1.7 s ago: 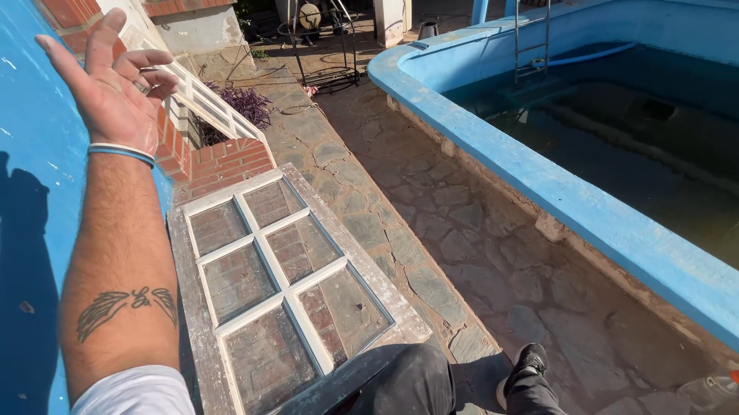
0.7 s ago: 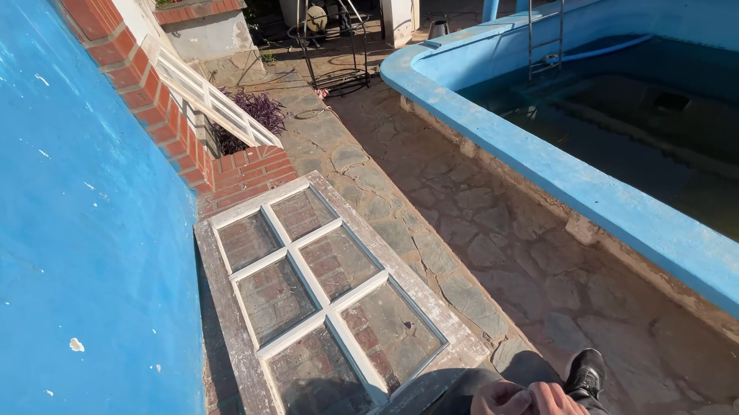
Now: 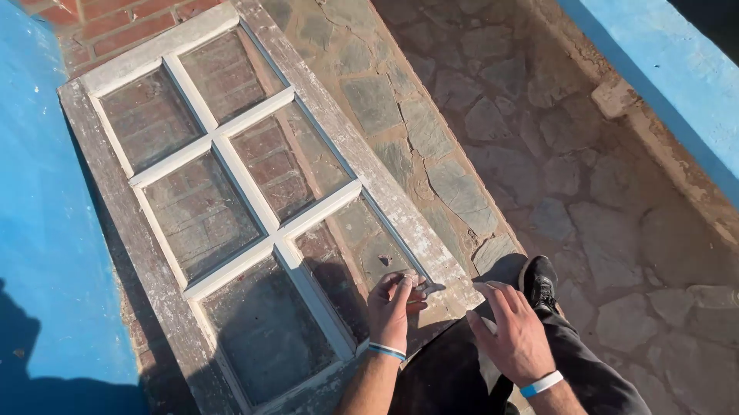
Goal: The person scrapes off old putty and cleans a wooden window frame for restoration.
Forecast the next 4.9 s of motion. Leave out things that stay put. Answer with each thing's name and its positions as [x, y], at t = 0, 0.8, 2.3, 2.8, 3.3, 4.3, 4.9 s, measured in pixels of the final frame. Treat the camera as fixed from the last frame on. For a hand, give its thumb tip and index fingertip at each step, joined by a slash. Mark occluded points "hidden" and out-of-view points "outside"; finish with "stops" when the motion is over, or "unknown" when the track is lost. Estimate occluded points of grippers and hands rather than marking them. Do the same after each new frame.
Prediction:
small folded sandpaper piece: [409, 278] [399, 244] hidden hidden [351, 58] [420, 247] [425, 260]
left hand: [408, 272]/[413, 272] [398, 242]/[390, 250] unknown
right hand: [469, 311]/[478, 280] [427, 248]/[441, 214] unknown

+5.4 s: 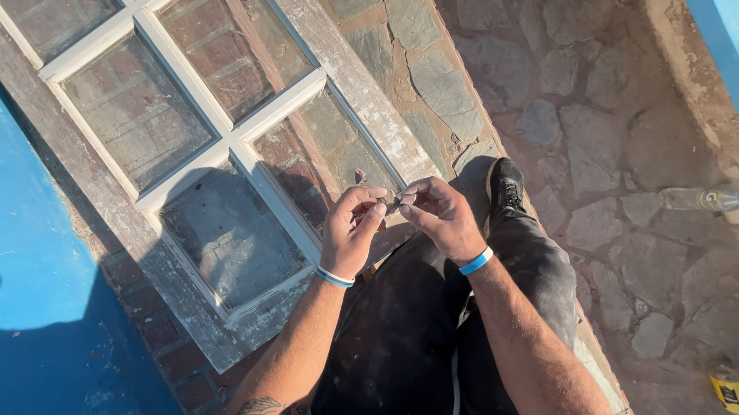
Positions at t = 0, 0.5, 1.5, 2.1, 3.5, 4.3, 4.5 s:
small folded sandpaper piece: [394, 205] [396, 212] [345, 234] [360, 229] [308, 103] [310, 127] [307, 119]
left hand: [381, 205]/[383, 194] [389, 215]/[391, 213] [340, 242]/[329, 224] [355, 238]/[350, 228] [321, 111]/[314, 117] [319, 115]/[313, 120] [318, 119]/[313, 124]
right hand: [405, 212]/[405, 194] [406, 222]/[406, 200] [359, 253]/[351, 228] [362, 235]/[364, 230] [379, 165]/[399, 144] [378, 172]/[399, 147] [378, 176]/[399, 150]

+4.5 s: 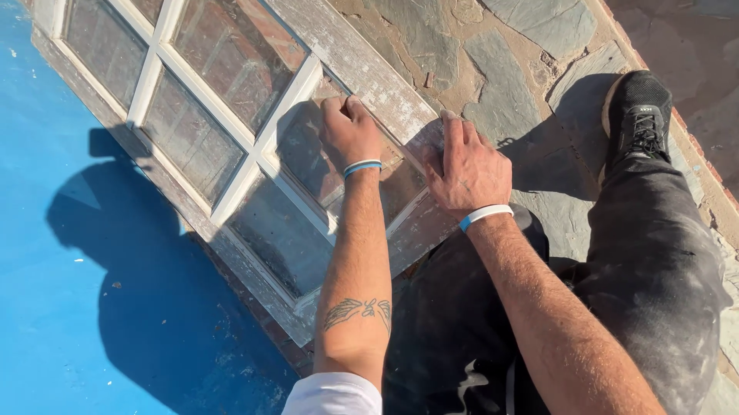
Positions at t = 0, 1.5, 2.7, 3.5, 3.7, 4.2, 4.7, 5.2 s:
small folded sandpaper piece: [344, 105] [313, 79] [322, 93] [312, 95] [314, 76] [308, 97] [302, 116] [302, 116]
left hand: [355, 101]/[353, 107] [324, 75]/[324, 81] [333, 87]/[330, 86] [321, 82]/[315, 79] [321, 74]/[312, 66] [329, 73]/[326, 73] [353, 98]/[346, 86] [381, 100]/[343, 79]

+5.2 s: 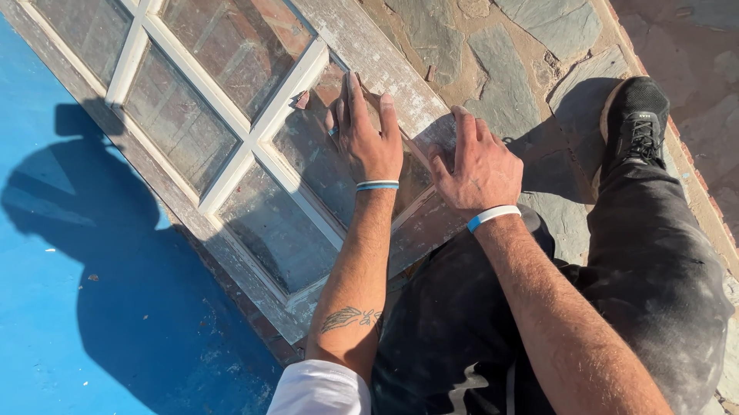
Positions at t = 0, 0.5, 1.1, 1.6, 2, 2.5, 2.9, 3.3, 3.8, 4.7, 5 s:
small folded sandpaper piece: [300, 100] [300, 100] [300, 100] [300, 100] [300, 100] [300, 100] [300, 100] [300, 100] [300, 100] [300, 100] [309, 118]
six-pane wooden window frame: [196, 76] [196, 76] [196, 76] [196, 76] [196, 76] [196, 76] [196, 76] [196, 76] [196, 76] [193, 125] [214, 116]
left hand: [387, 96]/[349, 71] [405, 107]/[353, 75] [421, 146]/[381, 114] [431, 149]/[390, 119] [446, 165]/[402, 130] [435, 138]/[389, 112] [479, 204]/[422, 155] [466, 192]/[420, 151] [397, 96]/[348, 72] [234, 168]/[198, 150] [226, 186]/[198, 164]
right hand: [430, 153]/[460, 109] [434, 149]/[463, 105] [440, 133]/[454, 103] [446, 135]/[459, 107] [448, 134]/[461, 105] [454, 134]/[462, 106] [462, 131]/[461, 109] [464, 126]/[458, 108] [455, 120]/[456, 103] [374, 145]/[358, 132] [321, 115]/[309, 100]

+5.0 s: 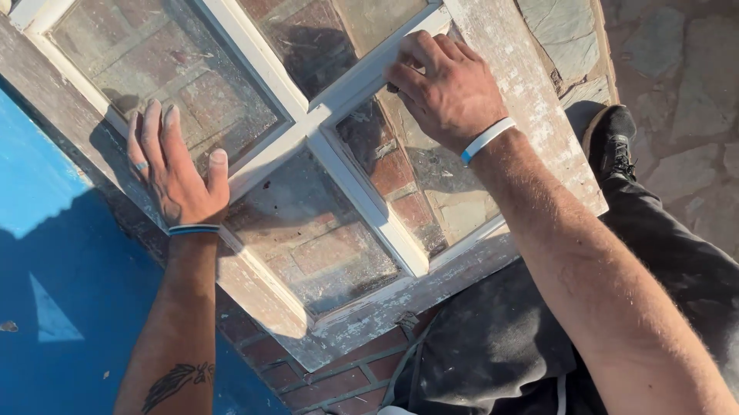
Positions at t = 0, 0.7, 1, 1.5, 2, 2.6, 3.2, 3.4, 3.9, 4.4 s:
small folded sandpaper piece: [394, 83] [372, 115] [403, 62] hidden hidden hidden [318, 109] [291, 121] [345, 80] [348, 80]
six-pane wooden window frame: [245, 44] [215, 20] [231, 28] stops
left hand: [225, 149]/[177, 109] [221, 143]/[184, 114] [222, 144]/[182, 113] [227, 144]/[184, 117] [221, 142]/[178, 113] [215, 134]/[183, 116] [216, 128]/[184, 111] [210, 133]/[183, 113] [215, 133]/[184, 115] [218, 132]/[187, 112]
right hand: [412, 83]/[406, 59] [373, 116]/[379, 113] [404, 64]/[409, 59] [377, 68]/[387, 54] [377, 47]/[376, 24] [407, 64]/[420, 4] [326, 124]/[359, 65] [290, 124]/[343, 74] [350, 88]/[357, 71] [340, 82]/[346, 78]

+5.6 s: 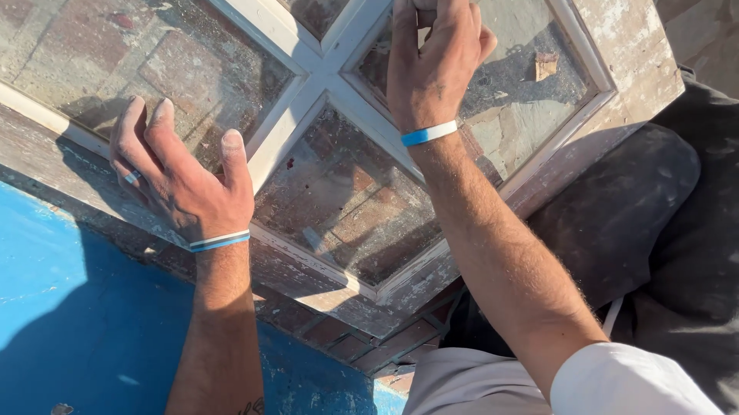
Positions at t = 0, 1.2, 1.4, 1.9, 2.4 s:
small folded sandpaper piece: hidden hidden [371, 71] [382, 57] [376, 53]
right hand: [395, 4]/[405, 9] [385, 27]/[393, 25] [357, 72]/[371, 63] [373, 60]/[381, 57] [366, 57]/[384, 62]

